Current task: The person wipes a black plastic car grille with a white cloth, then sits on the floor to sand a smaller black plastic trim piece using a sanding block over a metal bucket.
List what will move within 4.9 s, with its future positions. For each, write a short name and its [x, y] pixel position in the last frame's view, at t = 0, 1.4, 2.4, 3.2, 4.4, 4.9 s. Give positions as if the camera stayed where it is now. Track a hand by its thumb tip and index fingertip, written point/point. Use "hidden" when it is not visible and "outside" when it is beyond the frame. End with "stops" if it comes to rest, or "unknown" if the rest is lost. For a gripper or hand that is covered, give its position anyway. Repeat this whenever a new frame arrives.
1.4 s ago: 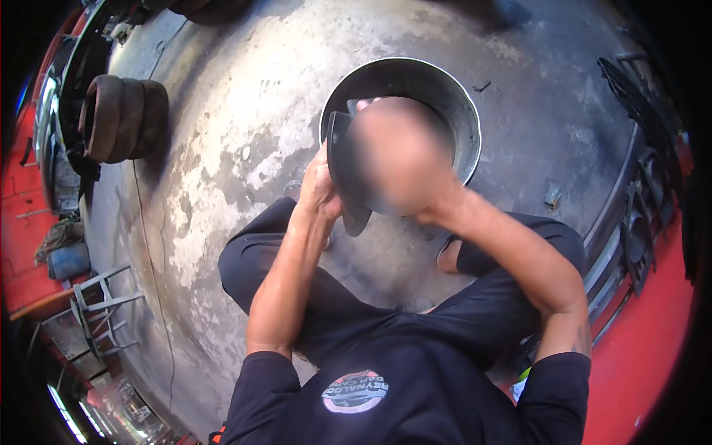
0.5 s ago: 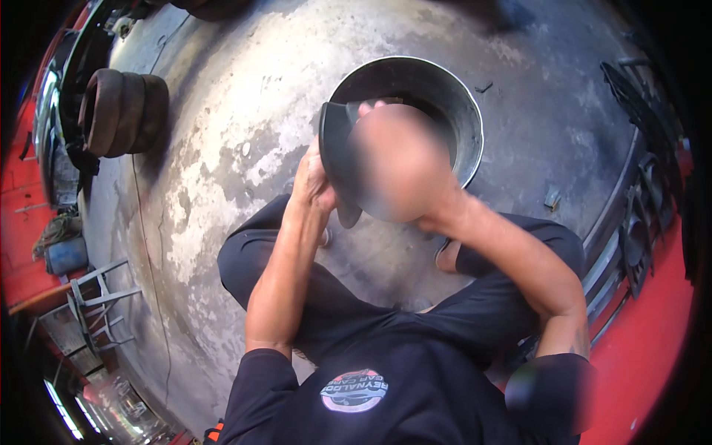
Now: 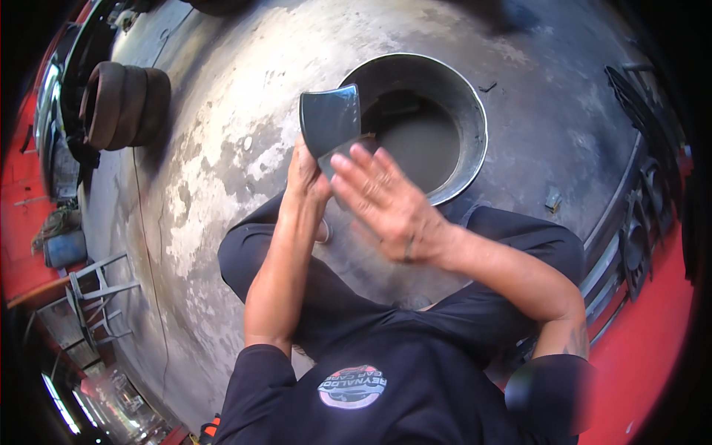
curved black plastic trim piece: [333, 128] [348, 119] [368, 130] [355, 122] [361, 131] [328, 120]
folded grey sandpaper: [343, 156] [375, 129] [365, 118] [341, 156] [377, 112] [374, 132]
left hand: [315, 115]/[335, 109] [315, 99]/[345, 88] [366, 133]/[370, 114] [344, 125]/[360, 121] [335, 102]/[367, 99] [297, 102]/[332, 98]
right hand: [356, 209]/[345, 161] [382, 155]/[370, 111] [379, 167]/[352, 128] [378, 197]/[346, 163] [382, 143]/[366, 107] [390, 178]/[367, 137]

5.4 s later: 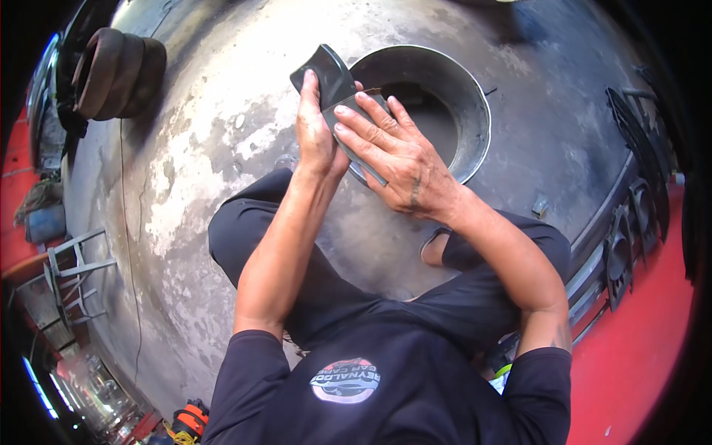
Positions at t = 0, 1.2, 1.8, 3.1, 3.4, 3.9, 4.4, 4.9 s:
curved black plastic trim piece: [329, 80] [318, 84] [344, 95] [381, 129] [370, 118] [369, 126] [377, 123] [375, 117]
folded grey sandpaper: [354, 115] [374, 117] [358, 127] [407, 115] [397, 114] [394, 116] [404, 112] [418, 117]
left hand: [303, 74]/[343, 76] [285, 69]/[329, 73] [318, 77]/[350, 78] [407, 152]/[385, 87] [394, 154]/[379, 80] [396, 160]/[390, 90] [393, 158]/[382, 85] [389, 151]/[371, 81]
right hand: [369, 174]/[346, 133] [378, 152]/[376, 115] [374, 160]/[358, 128] [429, 143]/[407, 100] [418, 153]/[403, 110] [416, 154]/[403, 102] [411, 155]/[410, 103] [420, 154]/[412, 104]

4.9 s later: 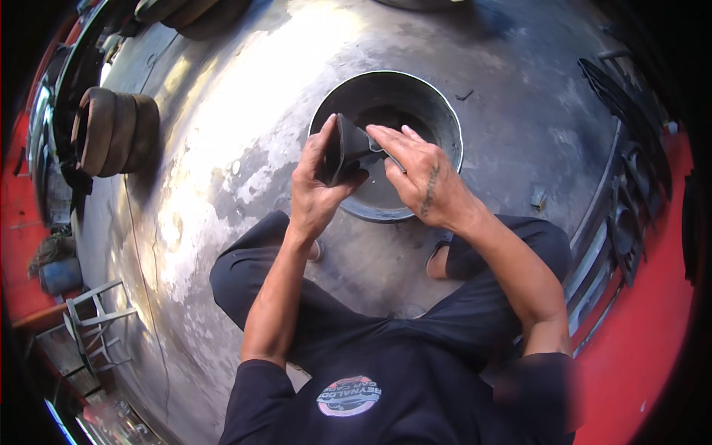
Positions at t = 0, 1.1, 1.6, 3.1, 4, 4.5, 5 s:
curved black plastic trim piece: [343, 151] [324, 143] [309, 133] [337, 166] [335, 169] [313, 147] [327, 168]
folded grey sandpaper: [378, 145] [338, 165] [331, 165] [348, 130] [345, 147] [332, 160] [334, 133]
left hand: [362, 180]/[333, 118] [289, 129]/[326, 126] [276, 133]/[319, 124] [315, 138]/[351, 127] [303, 130]/[327, 153] [290, 130]/[320, 125] [293, 134]/[323, 130]
right hand: [387, 179]/[369, 133] [352, 222]/[327, 189] [357, 223]/[326, 188] [350, 185]/[347, 139] [360, 191]/[341, 153] [331, 218]/[325, 171] [335, 183]/[335, 135]

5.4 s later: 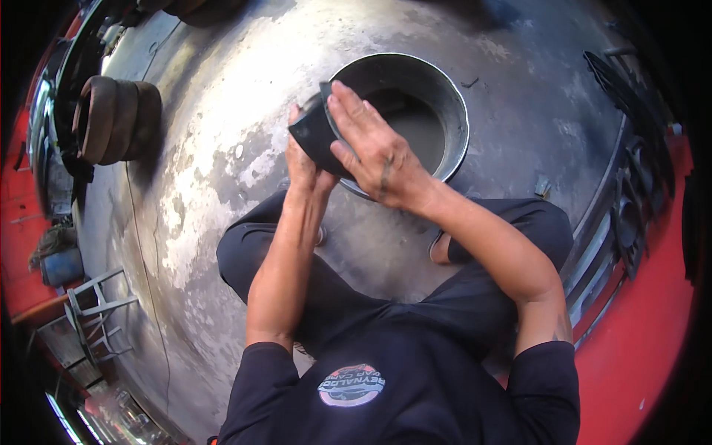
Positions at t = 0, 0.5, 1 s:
curved black plastic trim piece: [317, 136] [302, 118] [321, 117]
folded grey sandpaper: [333, 107] [338, 133] [347, 154]
left hand: [288, 109]/[317, 102] [273, 107]/[296, 99] [282, 107]/[312, 98]
right hand: [339, 159]/[338, 109] [342, 184]/[334, 142] [350, 171]/[340, 131]

